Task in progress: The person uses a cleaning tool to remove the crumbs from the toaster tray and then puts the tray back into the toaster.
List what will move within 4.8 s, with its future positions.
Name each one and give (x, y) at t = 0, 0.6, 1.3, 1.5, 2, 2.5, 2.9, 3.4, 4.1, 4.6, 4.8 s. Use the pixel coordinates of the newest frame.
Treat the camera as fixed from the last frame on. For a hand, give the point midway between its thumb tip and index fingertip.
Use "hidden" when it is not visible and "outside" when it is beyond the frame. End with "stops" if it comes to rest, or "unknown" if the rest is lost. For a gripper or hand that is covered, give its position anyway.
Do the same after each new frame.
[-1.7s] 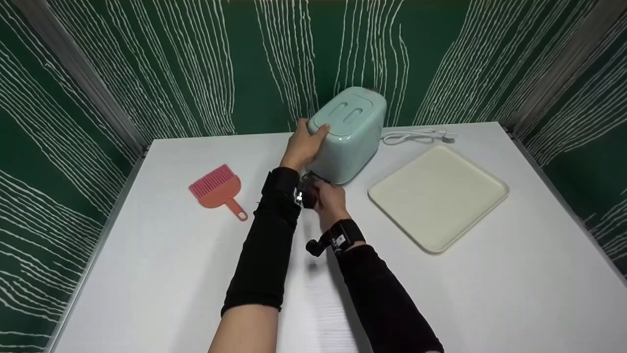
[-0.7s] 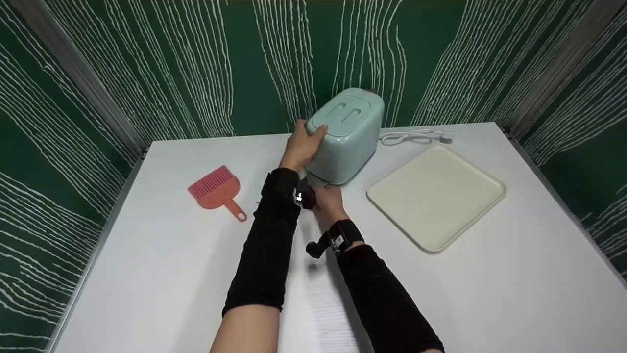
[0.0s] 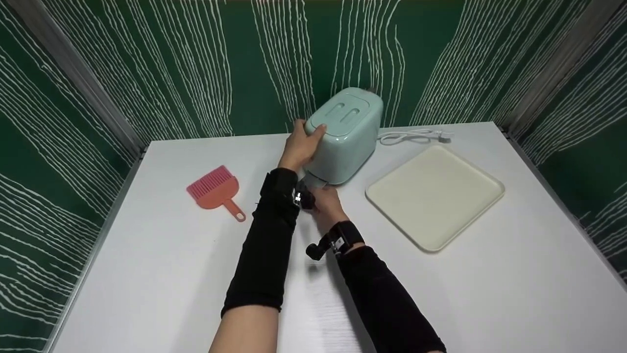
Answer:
right hand: (321, 187) (319, 191) (320, 198) (320, 198) (315, 202) (315, 205) (316, 207) (313, 206) (310, 208) (309, 213) (310, 216)

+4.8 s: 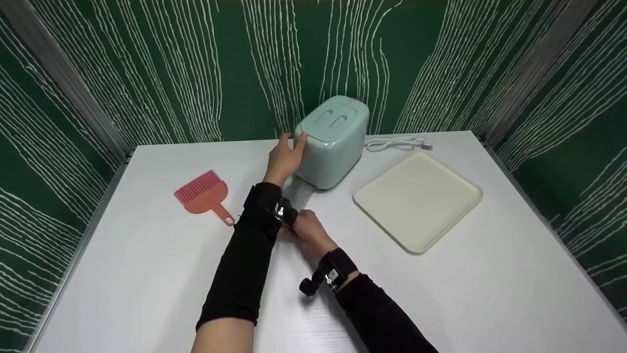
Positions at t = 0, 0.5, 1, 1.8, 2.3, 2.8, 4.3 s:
metal crumb tray: (299, 194) (295, 197) (288, 201) (284, 202) (276, 194) (269, 192) (247, 179)
left hand: (311, 132) (301, 140) (298, 157) (288, 186) (288, 204) (280, 204) (255, 188)
right hand: (299, 219) (295, 219) (296, 218) (286, 218) (279, 212) (273, 211) (250, 216)

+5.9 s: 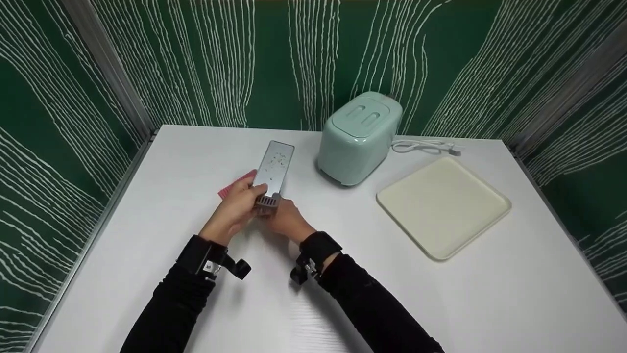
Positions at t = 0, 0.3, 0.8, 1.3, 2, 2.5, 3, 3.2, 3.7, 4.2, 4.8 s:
metal crumb tray: (273, 173) (274, 174) (274, 175) (275, 174) (283, 168) (297, 164) (318, 163) (329, 164) (357, 170) (372, 175) (385, 181)
pink and orange hand brush: (236, 186) (242, 181) (254, 176) (255, 174) (295, 182) (317, 184) (350, 179) (369, 179) (417, 187) (447, 188) (461, 185)
left hand: (280, 180) (280, 180) (280, 175) (279, 175) (290, 175) (304, 172) (324, 172) (334, 173) (362, 177) (376, 182) (385, 183)
right hand: (273, 205) (281, 204) (287, 209) (291, 207) (312, 201) (343, 198) (380, 198) (402, 200) (451, 210) (478, 214) (489, 212)

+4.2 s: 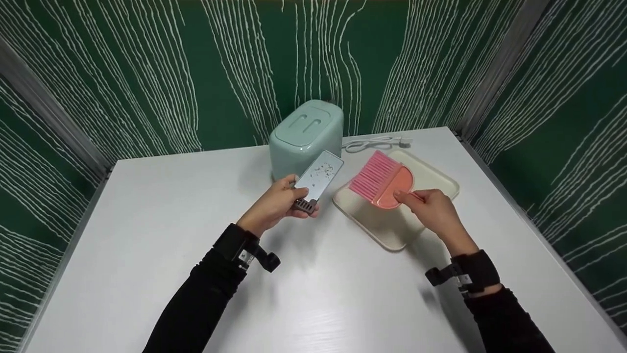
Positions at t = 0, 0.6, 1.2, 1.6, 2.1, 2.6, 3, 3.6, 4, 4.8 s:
metal crumb tray: (316, 179) (333, 182) (345, 180) (349, 191) (353, 189) (355, 186) (359, 183) (363, 181) (366, 181) (370, 184)
pink and orange hand brush: (383, 181) (396, 177) (387, 172) (380, 175) (383, 179) (387, 178) (393, 177) (397, 175) (402, 175) (413, 178)
left hand: (321, 185) (333, 184) (352, 183) (365, 189) (368, 189) (367, 188) (368, 188) stops
right hand: (419, 201) (429, 197) (422, 193) (414, 195) (417, 198) (417, 199) (423, 197) (428, 194) (431, 195) (441, 197)

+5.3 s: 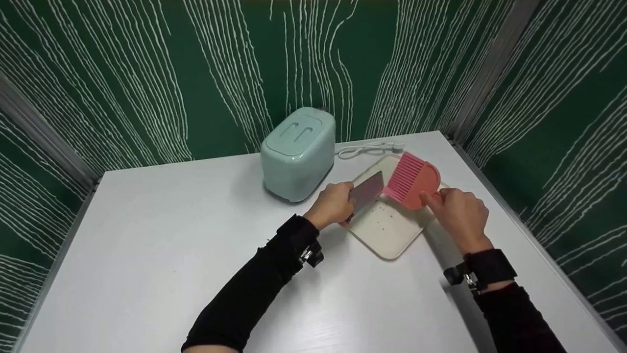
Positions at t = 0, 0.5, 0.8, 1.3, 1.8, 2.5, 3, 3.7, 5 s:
metal crumb tray: (365, 192) (364, 191) (357, 189) (358, 188) (364, 190) (366, 192) (365, 188) (373, 181) (377, 183)
pink and orange hand brush: (413, 182) (411, 175) (392, 186) (389, 192) (402, 193) (408, 190) (413, 188) (405, 202) (398, 215)
right hand: (443, 202) (444, 199) (430, 207) (423, 212) (432, 211) (438, 210) (444, 210) (441, 222) (429, 227)

